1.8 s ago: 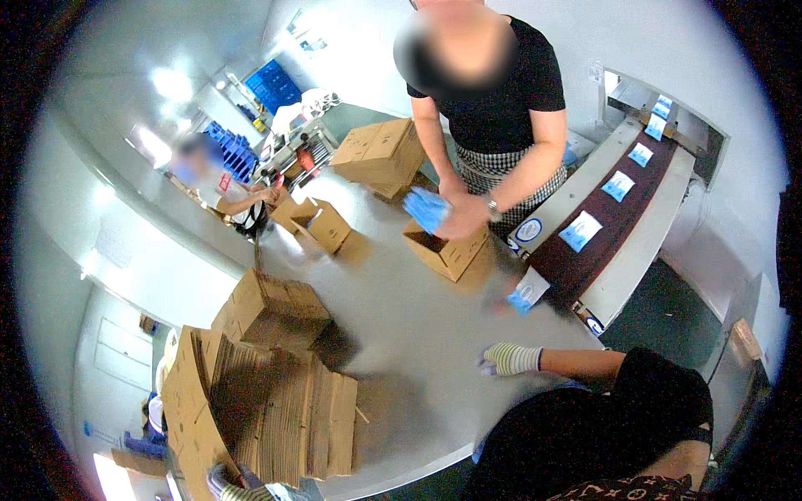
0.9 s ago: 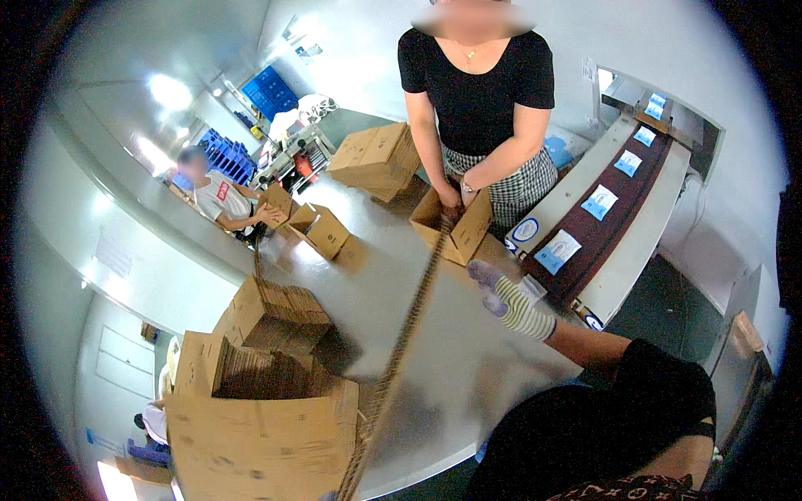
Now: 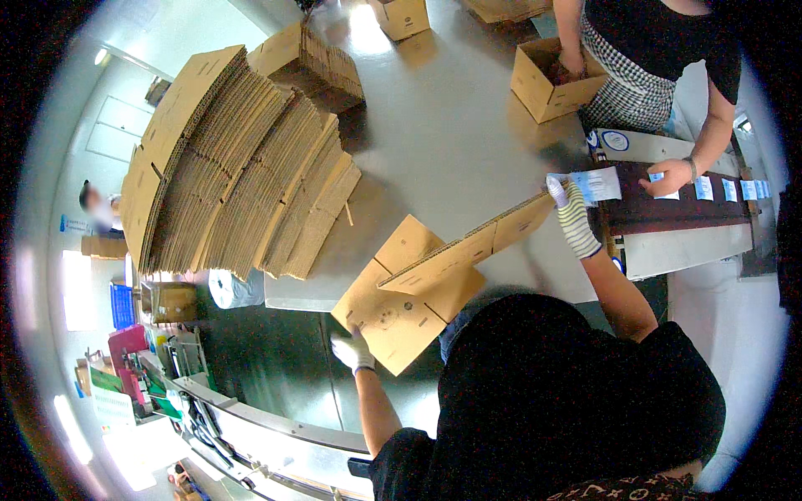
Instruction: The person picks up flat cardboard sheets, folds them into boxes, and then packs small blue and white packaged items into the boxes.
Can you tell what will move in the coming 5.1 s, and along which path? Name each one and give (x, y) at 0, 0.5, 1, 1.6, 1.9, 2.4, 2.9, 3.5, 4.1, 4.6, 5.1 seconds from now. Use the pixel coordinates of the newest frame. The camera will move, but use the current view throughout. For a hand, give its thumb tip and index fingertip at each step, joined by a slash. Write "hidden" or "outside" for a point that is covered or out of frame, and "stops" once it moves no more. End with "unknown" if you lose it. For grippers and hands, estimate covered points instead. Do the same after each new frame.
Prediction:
brown cardboard box: (466, 248) (455, 231) (445, 245) (472, 247) (491, 254) (537, 211) (543, 259) (566, 207) (576, 210) (567, 223) (555, 214)
brown cardboard box: (403, 301) (364, 248) (379, 264) stops
left hand: (353, 328)/(343, 334) (338, 301)/(329, 296) (360, 280)/(360, 285) (478, 293)/(467, 283) (492, 275)/(485, 259) (471, 260)/(481, 247) (488, 301)/(480, 273) (562, 289)/(546, 283) (591, 291)/(586, 287) (586, 302)/(583, 300) (581, 290)/(570, 287)
right hand: (545, 183)/(546, 185) (537, 173)/(540, 177) (505, 219)/(510, 189) (487, 231)/(494, 202) (509, 225)/(512, 202) (592, 232)/(592, 184) (576, 283)/(573, 274) (591, 272)/(589, 270) (614, 269)/(611, 269) (612, 278)/(612, 278) (597, 263)/(595, 265)

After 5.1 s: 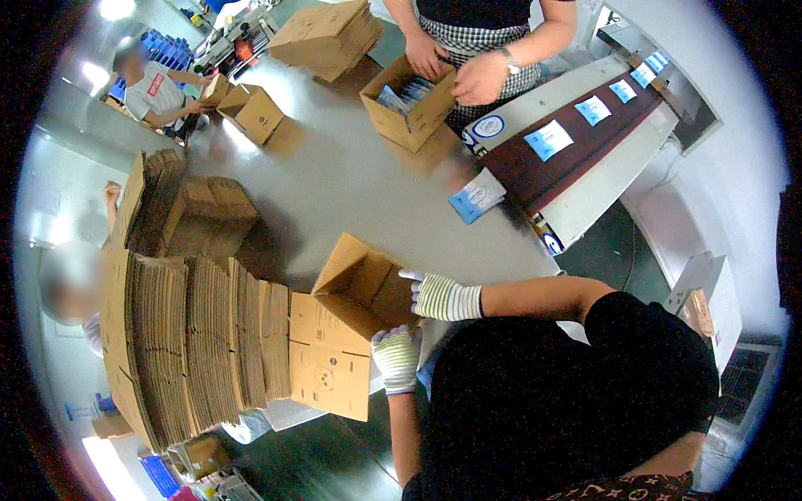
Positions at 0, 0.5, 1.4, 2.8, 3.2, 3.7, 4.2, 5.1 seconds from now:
brown cardboard box: (366, 291) (366, 290) (374, 290) (368, 278) (389, 287) (382, 294) stops
bunch of blue and white packets: (476, 198) (476, 198) (469, 203) (387, 304) (418, 306) stops
left hand: (419, 332)/(407, 334) (417, 332)/(406, 335) (416, 336)/(404, 340) (427, 336)/(425, 336) (433, 343)/(431, 341) (432, 344)/(425, 343) (419, 340)/(417, 341) (418, 338)/(416, 339)
right hand: (422, 306)/(426, 305) (422, 307)/(426, 306) (467, 189)/(462, 179) (398, 296)/(389, 284) (413, 315)/(404, 308) (431, 339)/(416, 329) (433, 258)/(423, 245) (477, 206)/(478, 201)

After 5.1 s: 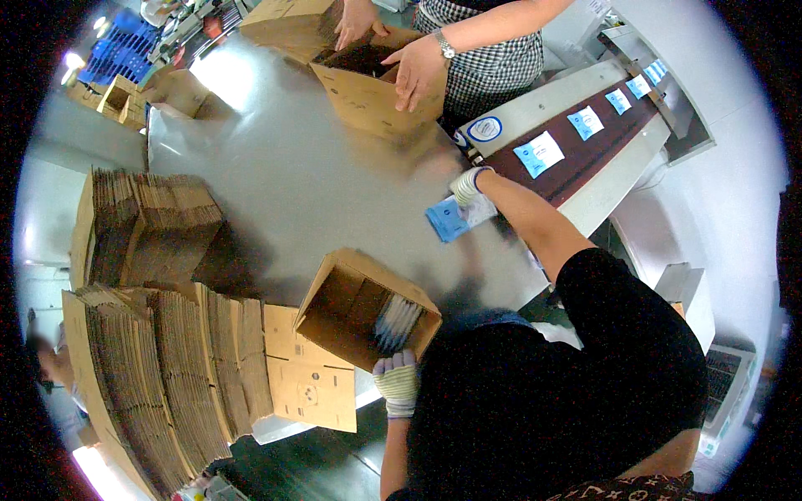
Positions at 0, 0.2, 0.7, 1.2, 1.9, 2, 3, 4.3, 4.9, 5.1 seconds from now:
brown cardboard box: (366, 311) (364, 313) (371, 308) (380, 304) (379, 307) (377, 308) (372, 306) (364, 306) (300, 232) (216, 151)
bunch of blue and white packets: (457, 215) (459, 240) (443, 279) (382, 302) (383, 305) (383, 305) (383, 305) hidden hidden hidden
bunch of blue and white packets: hidden hidden (473, 220) (473, 220) (473, 220) (473, 220) (461, 211) (348, 315) (279, 242) (178, 172)
left hand: (410, 356)/(407, 358) (411, 357)/(408, 360) (419, 357)/(417, 354) (425, 358)/(423, 354) (423, 355)/(421, 354) (423, 354)/(420, 354) (413, 355)/(411, 354) (417, 354)/(411, 353) (371, 382)/(357, 373) (335, 402)/(322, 400)
right hand: (467, 210)/(468, 204) (465, 243)/(460, 228) (447, 302)/(434, 268) (376, 308)/(366, 295) (423, 318)/(408, 300) (423, 311)/(409, 292) (464, 198)/(453, 190) (374, 330)/(365, 313) (333, 254)/(324, 245) (228, 241)/(223, 216)

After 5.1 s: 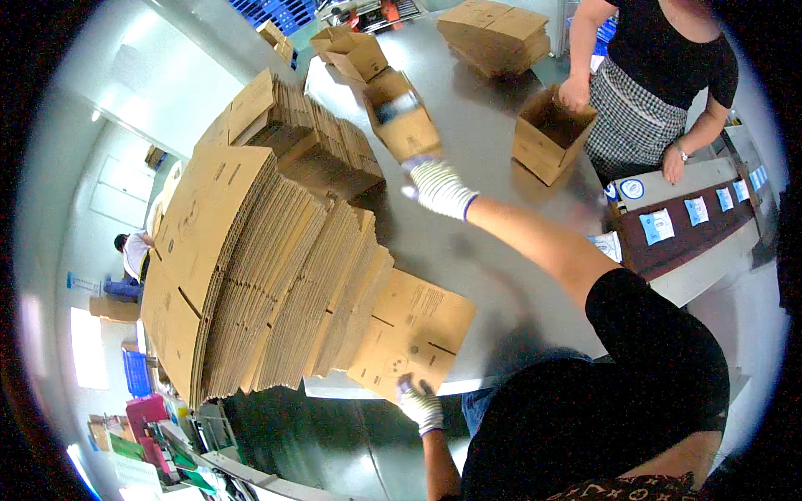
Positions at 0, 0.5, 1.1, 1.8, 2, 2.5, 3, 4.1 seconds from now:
brown cardboard box: (401, 116) (374, 61) stops
brown cardboard box: (411, 334) (432, 338) (504, 332) (534, 335) (529, 331) (515, 340) (515, 323) (495, 283)
left hand: (422, 384)/(410, 377) (423, 396)/(418, 387) (455, 394)/(442, 381) (465, 392)/(459, 389) (452, 385)/(447, 378) (502, 393)/(484, 375) (523, 382)/(504, 356) (453, 311)/(460, 307)
right hand: (408, 190)/(409, 168) (483, 319)/(484, 287) (572, 269)/(570, 252) (596, 283)/(601, 257) (595, 289)/(599, 257) (533, 328)/(550, 287) (539, 315)/(552, 283) (587, 320)/(601, 276)

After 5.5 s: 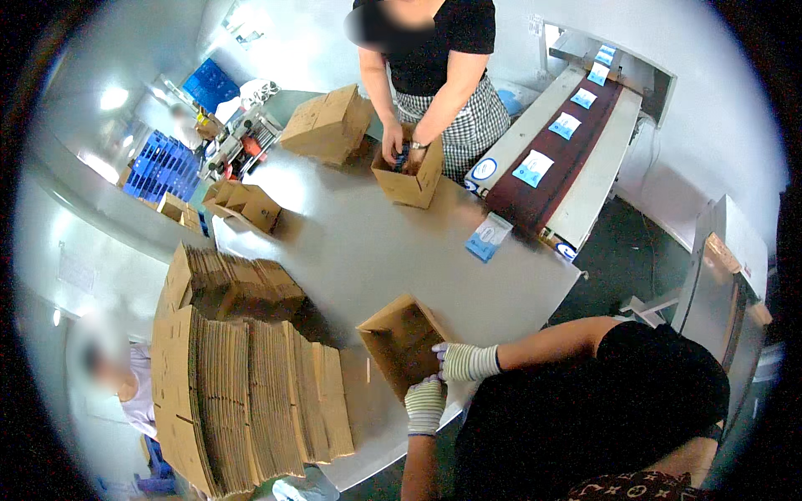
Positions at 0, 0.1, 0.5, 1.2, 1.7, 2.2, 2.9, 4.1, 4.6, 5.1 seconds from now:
right hand: (448, 376)/(449, 374) (447, 368)/(447, 367) (452, 369)/(455, 365) (447, 369)/(450, 365) (444, 365)/(451, 361) (444, 367)/(447, 363) (443, 368)/(449, 362) (436, 347)/(428, 336) (483, 231)/(482, 222) (500, 241)/(500, 238)

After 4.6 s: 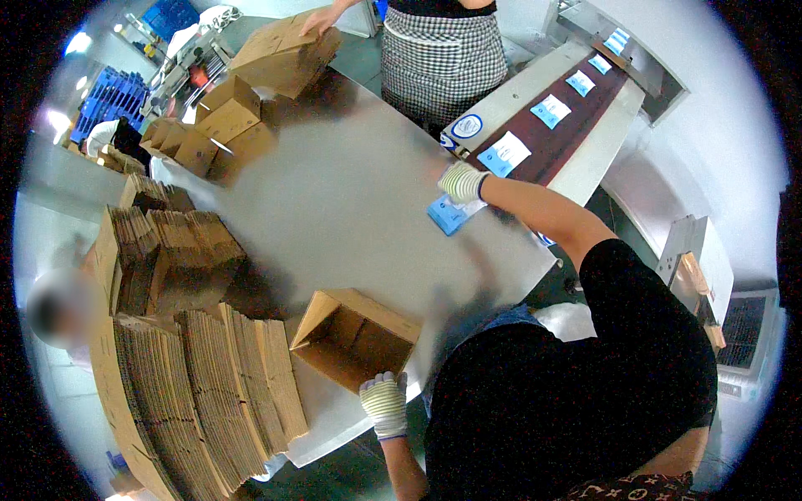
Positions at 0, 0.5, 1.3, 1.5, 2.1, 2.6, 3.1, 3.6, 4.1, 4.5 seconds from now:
bunch of blue and white packets: (454, 209) (461, 213) (367, 353) (386, 350) (393, 339) (389, 340) (395, 349) stops
bunch of blue and white packets: hidden hidden (459, 208) (459, 208) (459, 208) (459, 208) (459, 208) (456, 210) (464, 282) (388, 344)
left hand: (402, 377)/(391, 382) (403, 374)/(392, 381) (420, 372)/(416, 367) (424, 368)/(420, 365) (425, 373)/(417, 370) (424, 372)/(412, 370) (418, 370)/(407, 370) (416, 372)/(405, 370) (417, 373)/(405, 365) (420, 369)/(415, 367)
right hand: (454, 199)/(454, 188) (470, 210)/(469, 205) (387, 368)/(362, 340) (384, 350)/(372, 344) (418, 365)/(404, 360) (411, 365)/(407, 362) (412, 260)/(408, 251) (459, 205)/(456, 197) (474, 294)/(471, 274) (411, 361)/(376, 325)

